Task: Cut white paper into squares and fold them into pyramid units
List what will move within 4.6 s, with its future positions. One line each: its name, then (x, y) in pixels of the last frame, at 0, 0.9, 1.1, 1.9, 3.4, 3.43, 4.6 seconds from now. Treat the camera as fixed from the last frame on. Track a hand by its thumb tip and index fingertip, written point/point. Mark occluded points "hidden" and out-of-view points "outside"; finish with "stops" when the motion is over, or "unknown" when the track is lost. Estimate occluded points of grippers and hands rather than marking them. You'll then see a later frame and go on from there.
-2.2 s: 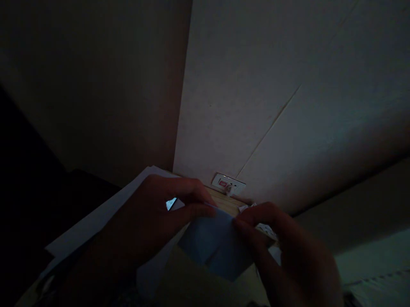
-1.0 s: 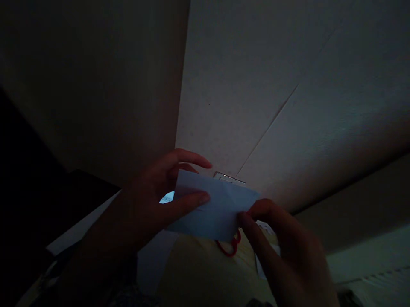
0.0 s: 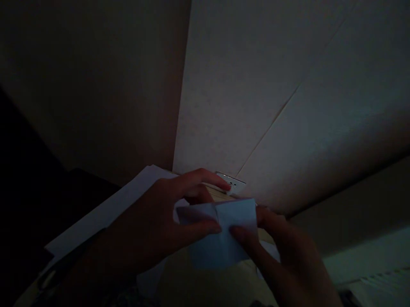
folded white paper square: (221, 232) (219, 235) (217, 235) (214, 238) (228, 202) stops
left hand: (221, 221)/(230, 193) (224, 218)/(226, 189) (224, 219)/(225, 188) (224, 219)/(228, 189) (229, 214)/(217, 166) (226, 213)/(217, 167) (230, 214)/(220, 168)
right hand: (235, 225)/(230, 232) (235, 221)/(229, 235) (235, 223)/(230, 237) (231, 219)/(232, 241) (226, 225)/(217, 216) (227, 225)/(217, 215) (230, 219)/(219, 219)

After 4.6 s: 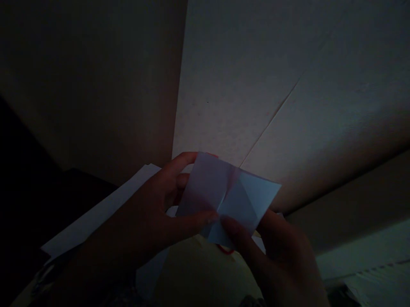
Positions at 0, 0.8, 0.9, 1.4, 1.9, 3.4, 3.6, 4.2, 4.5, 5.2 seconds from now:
folded white paper square: (225, 200) (216, 210) (214, 210) (210, 211) (214, 217) (220, 219) (222, 208) (221, 227) (221, 231) (228, 232)
left hand: (224, 211)/(215, 166) (218, 214)/(213, 189) (215, 214)/(211, 192) (208, 216)/(211, 198) (207, 211)/(210, 173) (210, 197)/(209, 191) (216, 196)/(210, 179) (212, 191)/(217, 194) (208, 183)/(213, 196) (213, 202)/(227, 189)
right hand: (225, 216)/(214, 216) (237, 211)/(237, 244) (238, 210)/(238, 238) (251, 205)/(240, 212) (237, 214)/(235, 229) (242, 214)/(237, 227) (251, 209)/(241, 221) (245, 208)/(231, 203) (248, 207)/(229, 209) (250, 201)/(233, 206)

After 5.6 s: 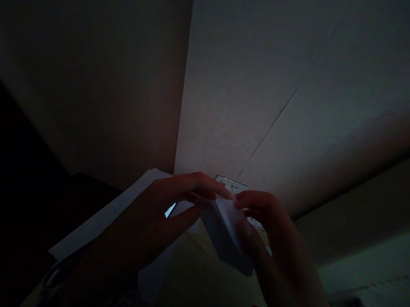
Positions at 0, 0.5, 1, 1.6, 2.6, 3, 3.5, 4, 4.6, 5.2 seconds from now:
folded white paper square: (227, 233) (223, 230) (224, 231) (225, 216) (221, 224) (226, 217) (225, 207) (229, 206) (224, 205) (231, 222)
left hand: (217, 210)/(233, 205) (215, 204)/(225, 203) (216, 204)/(226, 206) (212, 197)/(218, 196) (218, 196)/(220, 204) (218, 203)/(226, 203) (210, 205)/(226, 203) (222, 196)/(228, 197) (216, 203)/(214, 207) (220, 210)/(227, 198)
right hand: (237, 217)/(234, 208) (232, 239)/(226, 211) (238, 228)/(224, 215) (231, 224)/(221, 217) (230, 222)/(217, 221) (229, 224)/(216, 219) (229, 223)/(221, 214) (238, 214)/(224, 214) (242, 218)/(230, 215) (252, 214)/(242, 219)

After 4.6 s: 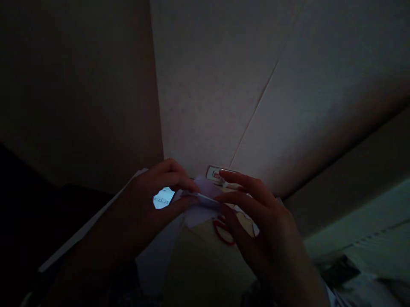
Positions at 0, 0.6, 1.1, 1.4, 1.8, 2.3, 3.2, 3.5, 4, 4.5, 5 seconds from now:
folded white paper square: (206, 194) (212, 212) (201, 206) (194, 193) (201, 190) (205, 192) (199, 220) (208, 213) (214, 204) (210, 200) (231, 184)
left hand: (197, 194)/(196, 199) (200, 201)/(209, 187) (188, 178)/(190, 173) (186, 165)/(176, 137) (188, 180)/(200, 165) (196, 188)/(203, 171) (208, 216)/(219, 197) (192, 230)/(200, 169) (195, 232)/(196, 196) (204, 234)/(200, 187) (195, 209)/(182, 145)
right hand: (226, 205)/(214, 204) (234, 200)/(222, 207) (239, 208)/(248, 188) (236, 204)/(228, 213) (239, 193)/(231, 195) (237, 197)/(231, 196) (228, 197)/(225, 203) (238, 196)/(238, 199) (240, 195)/(241, 198) (237, 193)/(237, 197) (251, 186)/(260, 183)

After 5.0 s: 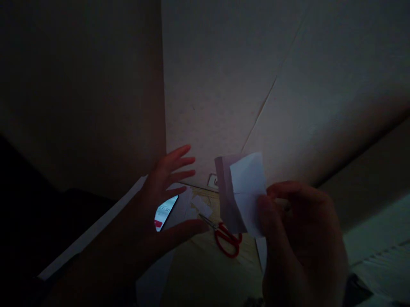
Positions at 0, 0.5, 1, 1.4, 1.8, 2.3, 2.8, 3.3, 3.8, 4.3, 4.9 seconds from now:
folded white paper square: (242, 194) (236, 190) (259, 183) (222, 185) (226, 190) (215, 188) (209, 190) (208, 187) (200, 187) (205, 188) (201, 191)
left hand: (205, 218)/(192, 153) (199, 204)/(188, 155) (218, 211)/(230, 196) (217, 190)/(219, 177) (215, 190)/(218, 194) (215, 190)/(211, 211) (206, 187)/(204, 204) (205, 187)/(204, 203) (211, 189)/(210, 191) (217, 205)/(215, 200) (212, 208)/(216, 206)
right hand: (262, 196)/(272, 193) (255, 198)/(266, 179) (252, 202)/(246, 195) (222, 212)/(265, 182) (231, 209)/(243, 193) (232, 215)/(225, 197) (254, 205)/(239, 187) (247, 209)/(228, 198) (220, 239)/(212, 194) (230, 213)/(224, 214) (225, 207)/(223, 204)

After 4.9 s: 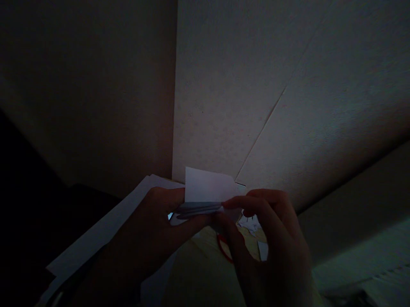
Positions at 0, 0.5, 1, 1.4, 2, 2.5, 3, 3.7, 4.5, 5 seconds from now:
folded white paper square: (206, 196) (213, 207) (218, 204) (215, 219) (212, 226) (212, 231) (212, 232) (214, 223) (214, 224) (221, 232)
left hand: (215, 212)/(219, 211) (212, 211)/(215, 205) (210, 200)/(220, 202) (209, 198)/(213, 199) (211, 202)/(219, 209) (209, 198)/(210, 215) (214, 200)/(221, 209) (221, 211)/(224, 208) (213, 210)/(231, 198) (215, 227)/(246, 226)
right hand: (227, 212)/(225, 209) (235, 215)/(233, 222) (236, 212)/(235, 220) (228, 215)/(223, 206) (226, 220)/(213, 203) (229, 224)/(213, 208) (228, 219)/(214, 201) (228, 210)/(232, 216) (236, 213)/(234, 207) (231, 229)/(232, 210)

